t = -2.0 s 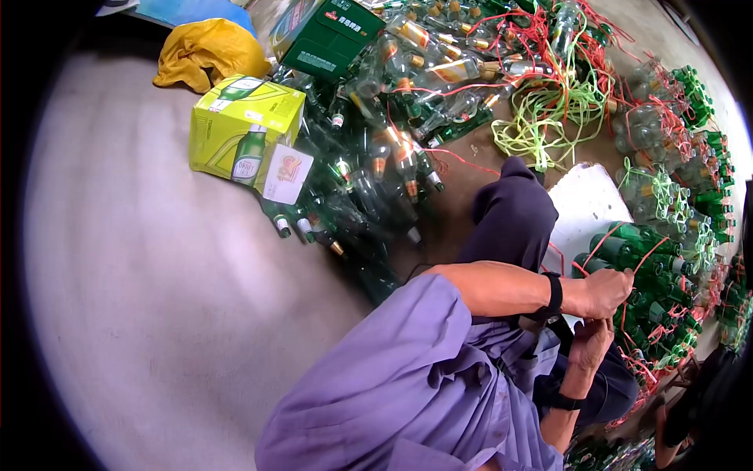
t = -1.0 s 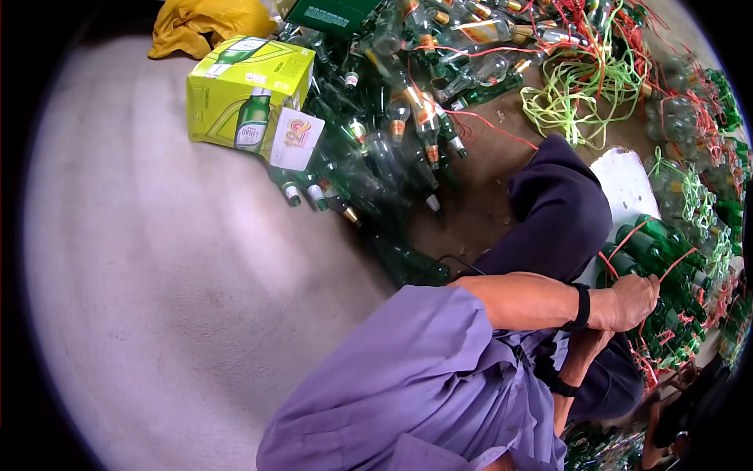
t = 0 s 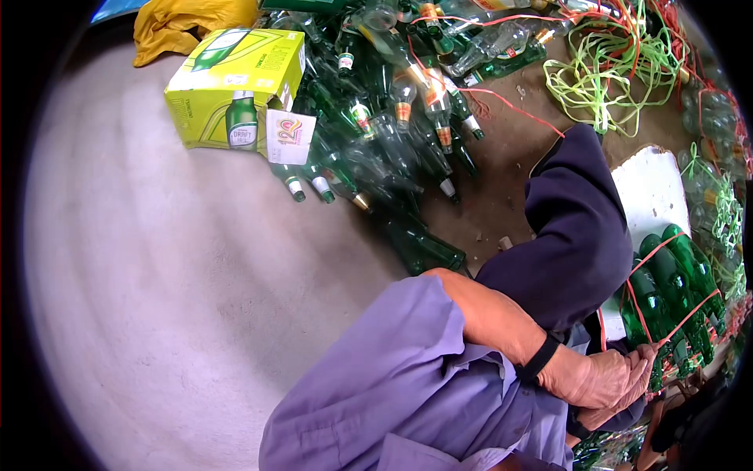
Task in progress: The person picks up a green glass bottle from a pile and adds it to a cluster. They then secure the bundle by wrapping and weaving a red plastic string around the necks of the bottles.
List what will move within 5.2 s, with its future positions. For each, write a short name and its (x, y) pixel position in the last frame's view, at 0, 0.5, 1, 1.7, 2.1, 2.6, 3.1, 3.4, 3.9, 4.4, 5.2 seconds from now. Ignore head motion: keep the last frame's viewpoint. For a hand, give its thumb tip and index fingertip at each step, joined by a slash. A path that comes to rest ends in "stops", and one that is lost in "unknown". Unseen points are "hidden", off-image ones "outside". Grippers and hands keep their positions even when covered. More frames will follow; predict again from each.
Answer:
green glass bottle: hidden hidden hidden hidden hidden (408, 222) (398, 186) (502, 217) hidden (689, 412) (680, 384)
left hand: (635, 367)/(648, 341) (482, 175)/(484, 166) (452, 257)/(462, 247) (424, 286)/(437, 278) (426, 276)/(431, 270) (419, 224)/(418, 212) (414, 199)/(417, 191) (486, 237)/(500, 200) unknown
right hand: (651, 361)/(650, 345) (653, 353)/(651, 341) (653, 352)/(651, 340) (652, 347)/(650, 336) (652, 342)/(649, 337) (652, 341)/(648, 335) (652, 340)/(649, 329) (652, 339)/(650, 328) (651, 337)/(648, 331) (649, 340)/(649, 336) (653, 345)/(647, 347)

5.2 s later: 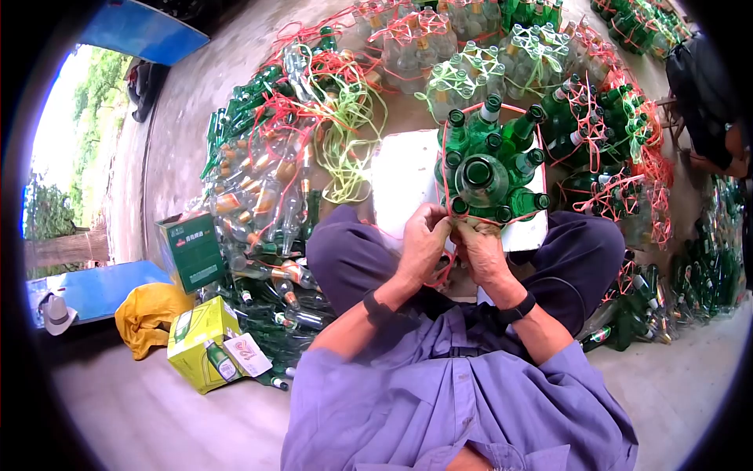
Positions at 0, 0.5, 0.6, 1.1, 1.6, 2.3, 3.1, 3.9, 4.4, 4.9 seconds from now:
red plastic string: (453, 220) (453, 214) (451, 214) (457, 214) (464, 214) (455, 195) (450, 189) stops
left hand: (452, 217)/(448, 209) (447, 211)/(446, 198) (449, 206)/(446, 192) (457, 205)/(462, 189) (459, 202)/(458, 192) (459, 200)/(458, 191) stops
right hand: (454, 216)/(452, 224) (455, 226)/(450, 232) (453, 229)/(449, 236) (450, 233)/(449, 245) (462, 259)/(468, 243) (503, 195)/(518, 173) (500, 172)/(517, 146) (501, 183)/(519, 164) (510, 187)/(525, 161) (502, 177)/(526, 154)

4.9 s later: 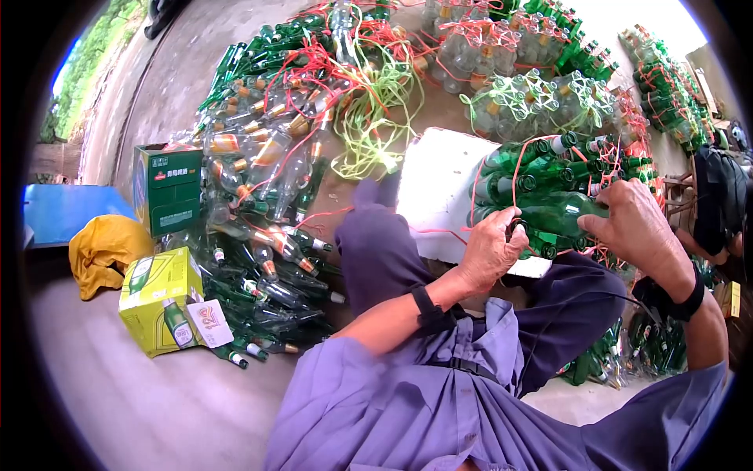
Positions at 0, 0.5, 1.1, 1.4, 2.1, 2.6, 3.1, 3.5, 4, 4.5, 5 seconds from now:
green glass bottle: (559, 215) (558, 217) (558, 210) (557, 208) (544, 210) (536, 211) (532, 212) (526, 211) (523, 205) (537, 214) (537, 214)
right hand: (589, 220)/(608, 207) (583, 225)/(608, 220) (585, 216)/(606, 207) (580, 208)/(601, 201) (565, 215)/(576, 208) (553, 215)/(565, 207) (549, 221)/(562, 212) (540, 220)/(551, 212) (530, 219)/(543, 210) (556, 216)/(563, 196) (564, 175)/(577, 186)

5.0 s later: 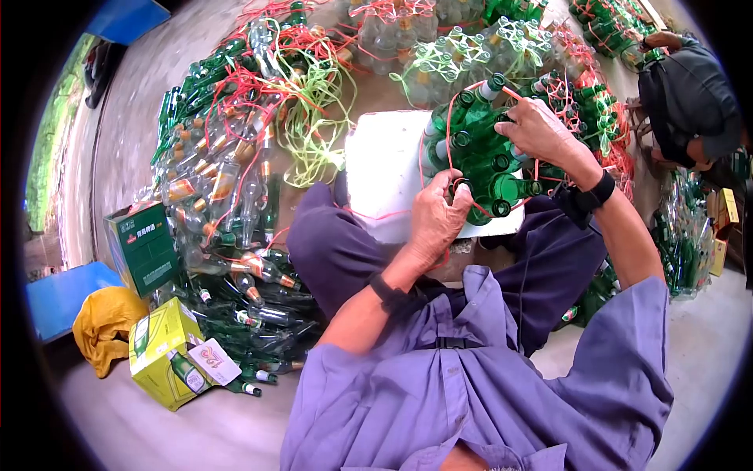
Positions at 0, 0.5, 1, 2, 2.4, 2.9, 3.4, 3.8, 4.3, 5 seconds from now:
red plastic string: (453, 174) (455, 179) (457, 182) (459, 187) (461, 191) (461, 192) (462, 194) (459, 199) stops
left hand: (466, 185)/(458, 175) (466, 183)/(459, 174) (463, 183)/(463, 175) (465, 182)/(462, 176) (466, 184)/(460, 176) (467, 185)/(462, 176) (465, 185)/(459, 176) (465, 184)/(459, 176) (466, 221)/(449, 200) (465, 295)/(463, 286)
right hand: (499, 121)/(518, 129) (501, 131)/(521, 134) (537, 213)/(550, 216) (650, 272)/(646, 245) (646, 236)/(648, 212) (535, 229)/(540, 214) (492, 229)/(511, 205) (468, 219)/(518, 198) (475, 220)/(480, 216) (470, 212)/(457, 219)

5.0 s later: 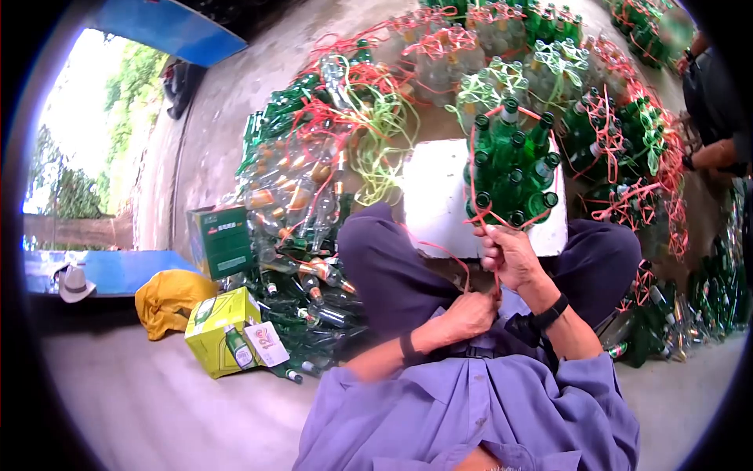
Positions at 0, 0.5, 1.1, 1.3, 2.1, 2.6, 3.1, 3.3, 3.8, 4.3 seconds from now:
red plastic string: (484, 218) (485, 217) (527, 224) (526, 223) (526, 227) (522, 228) (515, 235) (522, 229) (530, 213) (534, 217)
left hand: (492, 307)/(493, 299) (492, 248)/(491, 221) (527, 223)/(525, 191) (527, 222)/(522, 201) (532, 222)/(520, 198) (519, 196)/(528, 180) (499, 181)/(516, 162) (493, 185)/(514, 166) (493, 184)/(511, 165) (495, 183)/(505, 168)
right hand: (488, 223)/(478, 229) (490, 220)/(487, 231) (490, 224)/(488, 229) (491, 226)/(486, 231) (515, 235)/(516, 244) (519, 230)/(525, 242) (517, 237)/(528, 250) (524, 231)/(538, 242) (536, 208)/(549, 223) (543, 219)/(534, 221)

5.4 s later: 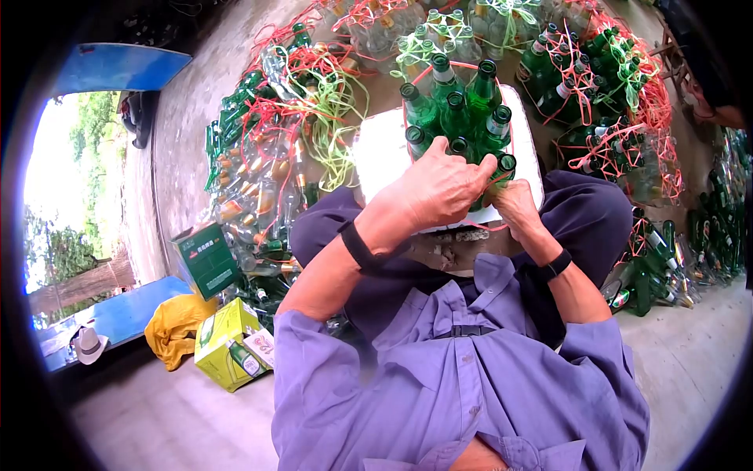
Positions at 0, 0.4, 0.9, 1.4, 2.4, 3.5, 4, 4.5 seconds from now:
red plastic string: (494, 181) (491, 184) (481, 184) (479, 179) (488, 186) (499, 195) (504, 192) (508, 152)
left hand: (464, 186)/(484, 165) (466, 181)/(487, 159) (448, 173)/(457, 158) (449, 141)/(456, 134) (484, 199)/(489, 145) (476, 189)/(479, 154) (473, 190)/(477, 158) (474, 193)/(478, 161)
right hand: (478, 185)/(481, 196) (479, 178)/(485, 202) (486, 181)/(482, 196) (487, 179)/(479, 189) (486, 187)/(490, 211) (500, 196)/(518, 212) (508, 195)/(523, 202) (511, 144)/(521, 146)

